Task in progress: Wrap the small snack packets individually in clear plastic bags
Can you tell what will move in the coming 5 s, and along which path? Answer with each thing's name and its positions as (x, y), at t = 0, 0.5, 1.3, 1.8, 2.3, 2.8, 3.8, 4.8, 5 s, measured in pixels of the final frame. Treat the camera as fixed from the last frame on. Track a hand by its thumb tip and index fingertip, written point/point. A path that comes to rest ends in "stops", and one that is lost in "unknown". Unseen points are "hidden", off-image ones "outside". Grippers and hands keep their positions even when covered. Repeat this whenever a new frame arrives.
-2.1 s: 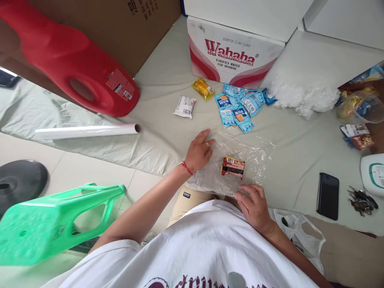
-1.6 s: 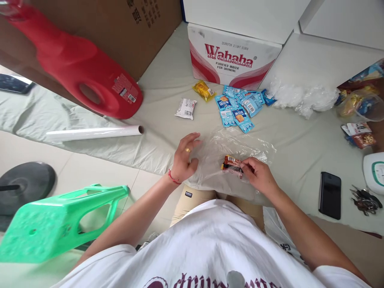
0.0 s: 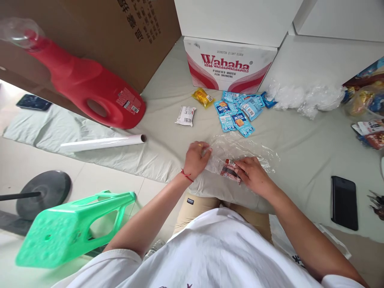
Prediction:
small red and yellow snack packet: (232, 171) (236, 172) (241, 175) (241, 172) (232, 170) (231, 168) (230, 169) (239, 166) (240, 166)
clear plastic wrap: (240, 157) (240, 161) (240, 163) (235, 162) (231, 169) (225, 166) (228, 170) (243, 167) (245, 168)
left hand: (209, 148)/(208, 148) (231, 173)/(237, 168) (237, 172)/(236, 174) (234, 175)/(237, 174) (219, 168)/(225, 166) (203, 145)/(198, 138) (210, 167)/(206, 168) (241, 171)/(234, 162) (241, 174)/(237, 167)
right hand: (236, 169)/(231, 165) (240, 168)/(236, 162) (250, 145)/(253, 142) (245, 164)/(247, 164) (236, 182)/(233, 181) (229, 183)/(230, 179) (231, 178)/(222, 174) (251, 161)/(253, 162) (252, 159)/(256, 159)

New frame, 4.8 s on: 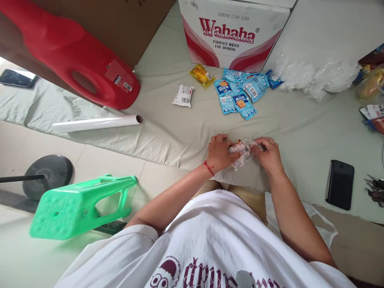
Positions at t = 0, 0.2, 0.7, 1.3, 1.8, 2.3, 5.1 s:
small red and yellow snack packet: (238, 149) (239, 149) (237, 149) (236, 150) (234, 144) (246, 150) hidden
clear plastic wrap: (242, 151) (244, 151) (241, 155) (238, 151) (236, 145) (246, 152) hidden
left hand: (240, 154)/(233, 145) (240, 157)/(236, 150) (238, 152)/(236, 149) (239, 157)/(239, 142) (236, 141)/(232, 136) (241, 156)/(244, 145) (186, 146)/(189, 144)
right hand: (251, 144)/(253, 145) (253, 141)/(256, 142) (244, 159)/(241, 154) (242, 150)/(241, 150) (231, 165)/(230, 147) (261, 151)/(245, 151) unknown

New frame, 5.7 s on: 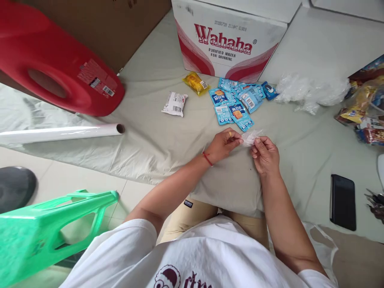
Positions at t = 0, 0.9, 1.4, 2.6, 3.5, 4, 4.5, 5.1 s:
clear plastic wrap: (251, 138) (257, 133) (253, 118) (241, 124) (240, 132) (240, 130) (243, 138) (241, 139)
left hand: (245, 140)/(242, 142) (236, 130)/(230, 132) (231, 137)/(229, 140) (229, 123)/(220, 125) (226, 113)/(224, 124) (202, 102)/(212, 114) (213, 105)/(224, 115) (213, 107)/(227, 117)
right hand: (255, 139)/(257, 142) (275, 137)/(276, 141) (276, 126)/(281, 116) (275, 132)/(268, 135) (263, 133)/(265, 133) (275, 133)/(278, 134) (272, 121)/(271, 118) (229, 125)/(226, 125)

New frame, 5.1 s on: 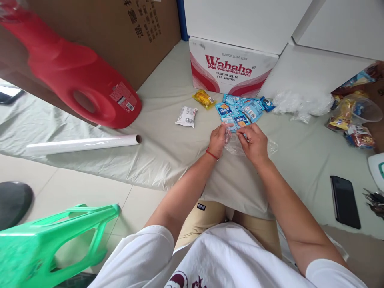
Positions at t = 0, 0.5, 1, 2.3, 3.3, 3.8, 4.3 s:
clear plastic wrap: (249, 145) (256, 140) (248, 139) (246, 141) (251, 149) (255, 165) (247, 174)
left hand: (223, 117)/(234, 126) (230, 122)/(240, 124) (232, 125)/(241, 123) (227, 129)/(227, 129) unknown
right hand: (238, 133)/(235, 133) (232, 133)/(236, 134) (240, 126)/(242, 132) (261, 156)/(263, 158) (260, 152)/(258, 154) (264, 163)/(266, 166) (281, 174)/(281, 176)

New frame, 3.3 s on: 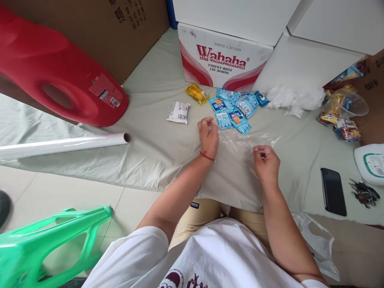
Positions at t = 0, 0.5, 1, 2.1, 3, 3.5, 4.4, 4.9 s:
clear plastic wrap: (246, 146) (251, 161) (244, 171) (236, 172) stops
white plastic bowl: hidden hidden (167, 22) (167, 22) (163, 47) (202, 45) (347, 108) (337, 131)
bunch of assorted snack packets: hidden hidden (167, 10) (167, 10) (160, 48) (185, 76) (220, 106) (220, 106)
long light green snack packet: hidden hidden hidden hidden hidden (188, 96) (230, 115) (230, 115)
right hand: (256, 149)/(254, 150) (260, 159)/(262, 162) (276, 169)/(276, 171) (259, 176)/(253, 170) (252, 180)/(245, 176) (251, 178)/(246, 175) (277, 163)/(271, 150) (232, 177)/(228, 174)

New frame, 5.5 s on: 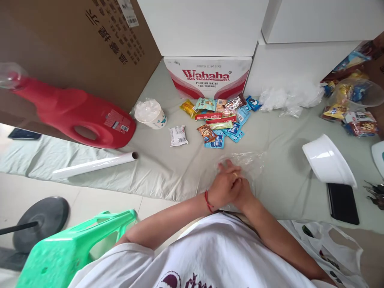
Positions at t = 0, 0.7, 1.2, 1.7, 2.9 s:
white plastic bowl: (328, 161) (328, 161) (357, 142) (362, 125) (322, 128)
long light green snack packet: (221, 125) (221, 125) (221, 125) (221, 125) (217, 103)
left hand: (241, 181)/(246, 183) (217, 178)/(218, 160) (208, 180)/(211, 164) stops
right hand: (224, 180)/(218, 169) (291, 184)/(300, 170) (348, 155)/(354, 157) (347, 138)/(355, 135) (224, 117)/(227, 112)

